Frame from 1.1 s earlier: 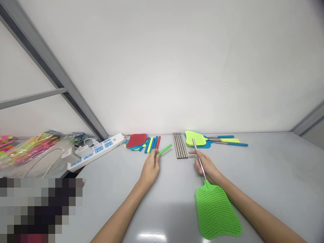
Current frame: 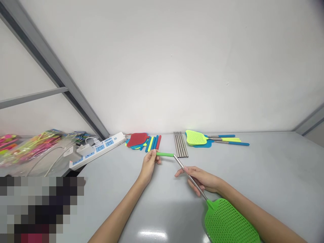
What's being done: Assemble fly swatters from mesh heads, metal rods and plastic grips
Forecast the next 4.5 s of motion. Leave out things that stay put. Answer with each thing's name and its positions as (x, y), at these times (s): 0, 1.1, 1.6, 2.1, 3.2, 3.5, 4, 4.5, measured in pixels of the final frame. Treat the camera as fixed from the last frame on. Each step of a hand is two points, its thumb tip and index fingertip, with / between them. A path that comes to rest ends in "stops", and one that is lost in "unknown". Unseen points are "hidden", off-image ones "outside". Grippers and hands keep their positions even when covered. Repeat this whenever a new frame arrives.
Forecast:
green mesh swatter head: (230, 224) (232, 229) (229, 227) (223, 221) (222, 191) (222, 192) (223, 201) (225, 201)
telescopic metal rod: (190, 178) (193, 182) (192, 181) (181, 175) (184, 172) (183, 174) (183, 178) (186, 181)
green plastic grip: (165, 155) (176, 159) (175, 158) (161, 154) (161, 159) (159, 163) (158, 166) (161, 170)
left hand: (156, 150)/(160, 153) (179, 162)/(185, 167) (178, 162)/(184, 166) (165, 156)/(168, 158) (169, 158)/(170, 164) (168, 158)/(165, 170) (170, 165)/(165, 183) (172, 168)/(169, 186)
right hand: (185, 167)/(176, 178) (185, 167)/(179, 185) (185, 168)/(177, 180) (187, 183)/(189, 193) (189, 173)/(190, 182) (189, 175)/(191, 184) (189, 179)/(195, 189) (189, 180)/(196, 190)

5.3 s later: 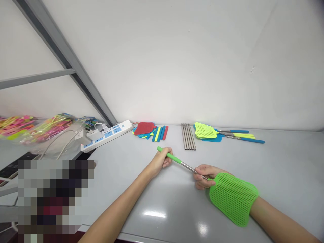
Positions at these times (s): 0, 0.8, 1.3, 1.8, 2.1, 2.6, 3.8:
green mesh swatter head: (233, 198) (237, 202) (232, 199) (175, 160) (173, 158) (167, 155) (165, 162)
telescopic metal rod: (192, 169) (194, 173) (192, 167) (209, 159) (207, 156) (204, 163) (204, 166)
green plastic grip: (169, 155) (171, 159) (170, 151) (231, 158) (233, 156) (233, 172) (228, 169)
left hand: (171, 148)/(168, 160) (173, 154)/(172, 169) (175, 149)/(177, 166) (182, 158)/(187, 158) (191, 168)/(194, 172) (185, 156)/(188, 168) (187, 159)/(185, 174)
right hand: (197, 169)/(203, 180) (197, 172)/(203, 183) (196, 165)/(200, 177) (205, 155)/(204, 158) (202, 152)/(193, 153) (193, 158)/(189, 161) (189, 161)/(195, 170)

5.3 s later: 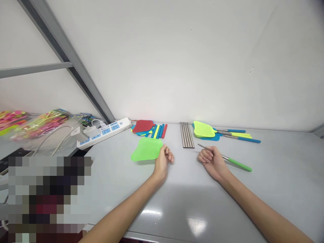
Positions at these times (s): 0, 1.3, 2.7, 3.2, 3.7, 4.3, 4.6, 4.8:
green mesh swatter head: (148, 150) (163, 149) (161, 158) (160, 161) (158, 158) (156, 156) (153, 157) (153, 157)
telescopic metal rod: (216, 153) (204, 163) (204, 164) (203, 163) (202, 160) (202, 159) (200, 161) (200, 164)
green plastic grip: (240, 165) (235, 171) (230, 169) (230, 166) (230, 163) (230, 161) (230, 165) (233, 170)
left hand: (166, 145)/(168, 155) (176, 149)/(190, 147) (189, 159)/(191, 166) (188, 157)/(185, 172) (183, 154)/(181, 169) (180, 152)/(178, 166) (179, 153)/(177, 168) (174, 152)/(178, 167)
right hand: (206, 148)/(213, 157) (192, 158)/(192, 170) (191, 159)/(195, 173) (190, 158)/(196, 172) (191, 155)/(198, 168) (192, 154)/(198, 165) (191, 158)/(198, 169) (190, 160)/(195, 171)

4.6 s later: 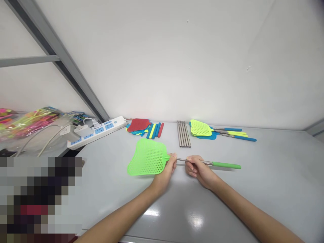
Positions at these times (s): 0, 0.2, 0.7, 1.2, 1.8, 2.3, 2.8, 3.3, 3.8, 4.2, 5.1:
green mesh swatter head: (148, 158) (147, 158) (149, 159) (150, 160) (147, 160) (145, 156) (143, 154) (141, 152) (140, 151) (139, 149) (141, 148)
telescopic metal rod: (196, 161) (196, 165) (199, 165) (199, 164) (196, 162) (196, 160) (196, 157) stops
green plastic grip: (226, 165) (229, 170) (231, 170) (231, 168) (227, 166) (229, 164) (231, 162) (232, 161) (233, 160) (234, 161) (235, 163)
left hand: (175, 153)/(173, 169) (170, 152)/(174, 167) (174, 155)/(176, 168) (177, 155)/(179, 169) (182, 154)/(175, 169) (178, 152)/(171, 165) (175, 148)/(168, 162) (172, 147)/(165, 160) (171, 147)/(163, 160) (168, 145)/(162, 158) (171, 145)/(166, 160)
right hand: (187, 158)/(194, 170) (186, 160)/(191, 172) (186, 160)/(194, 171) (187, 158)/(195, 170) (185, 157)/(194, 168) (188, 155)/(197, 167) (190, 153)/(198, 164) (192, 153)/(200, 164) stops

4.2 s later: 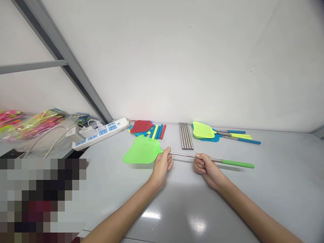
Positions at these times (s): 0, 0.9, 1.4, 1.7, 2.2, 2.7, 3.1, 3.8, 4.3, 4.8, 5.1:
green mesh swatter head: (142, 151) (145, 150) (130, 168) (131, 167) (131, 165) (131, 161) (130, 158) (129, 155) (129, 153) (131, 149) (131, 157)
telescopic metal rod: (198, 157) (199, 159) (190, 166) (189, 166) (189, 164) (190, 162) (189, 159) (189, 159) (190, 157) (191, 155) (193, 158)
green plastic grip: (238, 164) (239, 166) (233, 168) (231, 168) (231, 165) (231, 164) (234, 162) (233, 162) (234, 161) (237, 160) (242, 159)
left hand: (171, 147)/(165, 160) (174, 147)/(169, 162) (190, 161)/(192, 177) (187, 162)/(194, 176) (186, 160)/(183, 174) (184, 158)/(179, 170) (181, 156)/(176, 167) (179, 154)/(171, 165) (177, 153)/(169, 163) (173, 149)/(165, 159) (176, 151)/(169, 164)
right hand: (196, 154)/(204, 165) (197, 154)/(203, 166) (191, 161)/(197, 177) (190, 163)/(197, 176) (189, 161)/(199, 172) (191, 160)/(200, 171) (193, 157)/(203, 168) (194, 156)/(203, 167) (195, 155)/(204, 166) (198, 153)/(207, 164) (198, 154)/(208, 166)

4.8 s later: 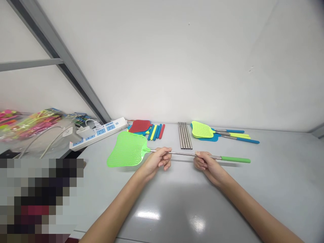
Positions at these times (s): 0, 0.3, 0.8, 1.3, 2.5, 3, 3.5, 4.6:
green mesh swatter head: (128, 149) (129, 158) (115, 161) (114, 158) (114, 152) (113, 150) (111, 148) (107, 147)
telescopic metal rod: (189, 155) (191, 158) (182, 166) (180, 163) (181, 159) (181, 158) (181, 155) (181, 153)
green plastic grip: (235, 159) (240, 159) (232, 173) (227, 167) (229, 164) (231, 163) (233, 161) (236, 158)
left hand: (171, 149)/(163, 160) (174, 151)/(167, 164) (186, 159)/(185, 180) (182, 160)/(178, 173) (177, 155)/(168, 164) (174, 153)/(166, 162) (170, 151)/(162, 159) (166, 148)/(156, 157)
right hand: (196, 153)/(205, 164) (197, 154)/(206, 166) (188, 163)/(193, 178) (187, 161)/(195, 174) (190, 156)/(198, 168) (193, 155)/(201, 167) (195, 154)/(204, 165) (199, 152)/(208, 163)

